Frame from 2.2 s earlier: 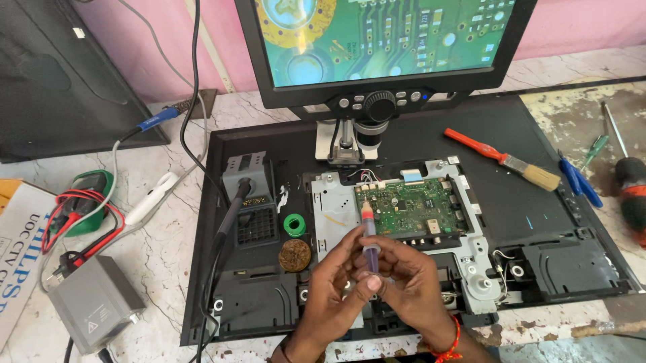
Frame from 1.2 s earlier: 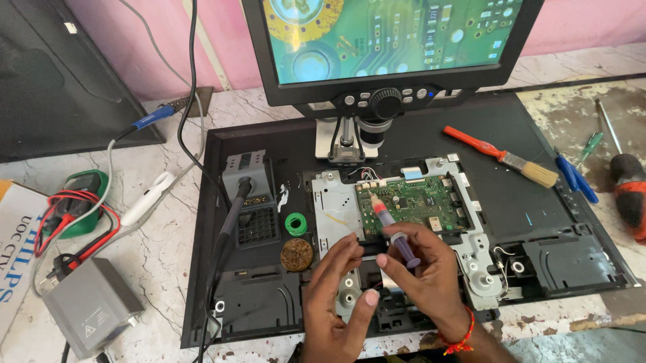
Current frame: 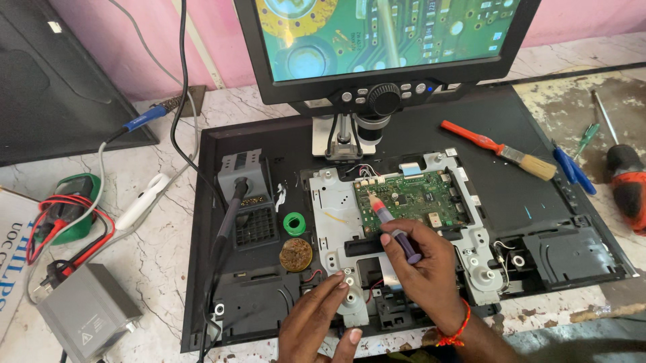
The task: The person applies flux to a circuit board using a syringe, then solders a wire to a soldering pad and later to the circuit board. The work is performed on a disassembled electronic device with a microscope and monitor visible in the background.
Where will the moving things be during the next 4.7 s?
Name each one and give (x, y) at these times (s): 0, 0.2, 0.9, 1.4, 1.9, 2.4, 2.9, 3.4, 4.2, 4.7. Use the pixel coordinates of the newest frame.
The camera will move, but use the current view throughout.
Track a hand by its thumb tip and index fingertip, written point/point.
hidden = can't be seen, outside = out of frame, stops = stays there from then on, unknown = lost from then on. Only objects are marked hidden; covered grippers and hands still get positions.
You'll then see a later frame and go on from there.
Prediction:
left hand: (356, 322)/(345, 287) (353, 327)/(342, 292) (354, 327)/(345, 292) (355, 329)/(345, 295) stops

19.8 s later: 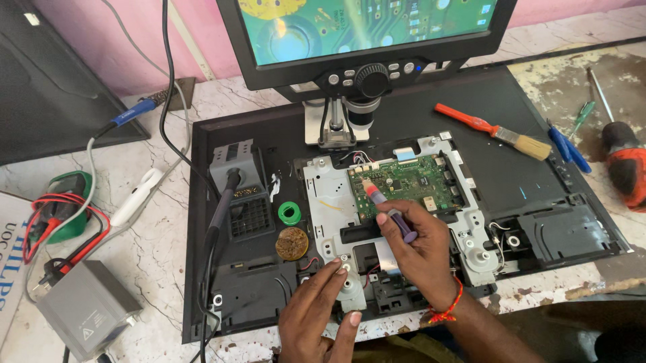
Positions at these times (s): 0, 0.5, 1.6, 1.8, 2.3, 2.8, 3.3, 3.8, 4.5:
flux syringe with red collar: (387, 209) (390, 205) (389, 202) (390, 202) (389, 201) (410, 206) (473, 170) (500, 153) hidden
left hand: (354, 309)/(342, 273) (356, 304)/(342, 272) (358, 303)/(346, 269) (358, 303)/(346, 270) (355, 302)/(343, 269) (347, 302)/(337, 268) (331, 296)/(324, 264) (336, 296)/(328, 263) outside/(204, 344)
right hand: (380, 217)/(380, 209) (383, 215)/(383, 207) (382, 212)/(381, 204) (382, 213)/(382, 204) (384, 212)/(383, 201) (406, 240)/(407, 216) (461, 214)/(460, 186) (473, 184)/(487, 158) (432, 251)/(437, 200)

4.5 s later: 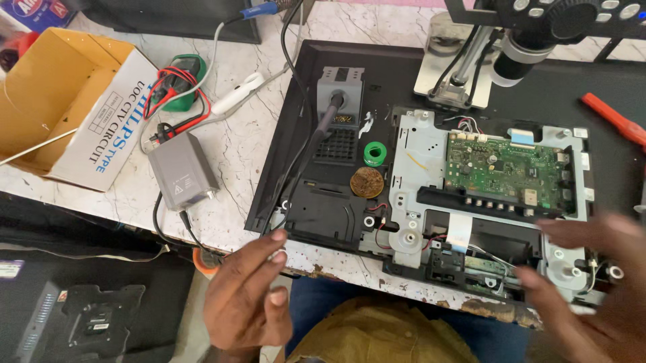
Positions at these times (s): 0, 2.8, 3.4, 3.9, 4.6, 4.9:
gray soldering iron: (325, 123) hidden (426, 230) (488, 242) (535, 268) (466, 277)
green solder wire spool: (374, 153) (374, 153) (374, 153) (374, 153) (412, 232) (419, 284)
left hand: (280, 278)/(278, 253) outside (279, 300)/(282, 289) (354, 165)/(367, 132) (414, 253)/(428, 212) (432, 307)/(426, 269)
right hand: (523, 266)/(559, 217) (473, 233)/(473, 212) (412, 225)/(412, 208) (509, 259)/(499, 239) (481, 318)/(498, 302) (433, 307)/(446, 306)

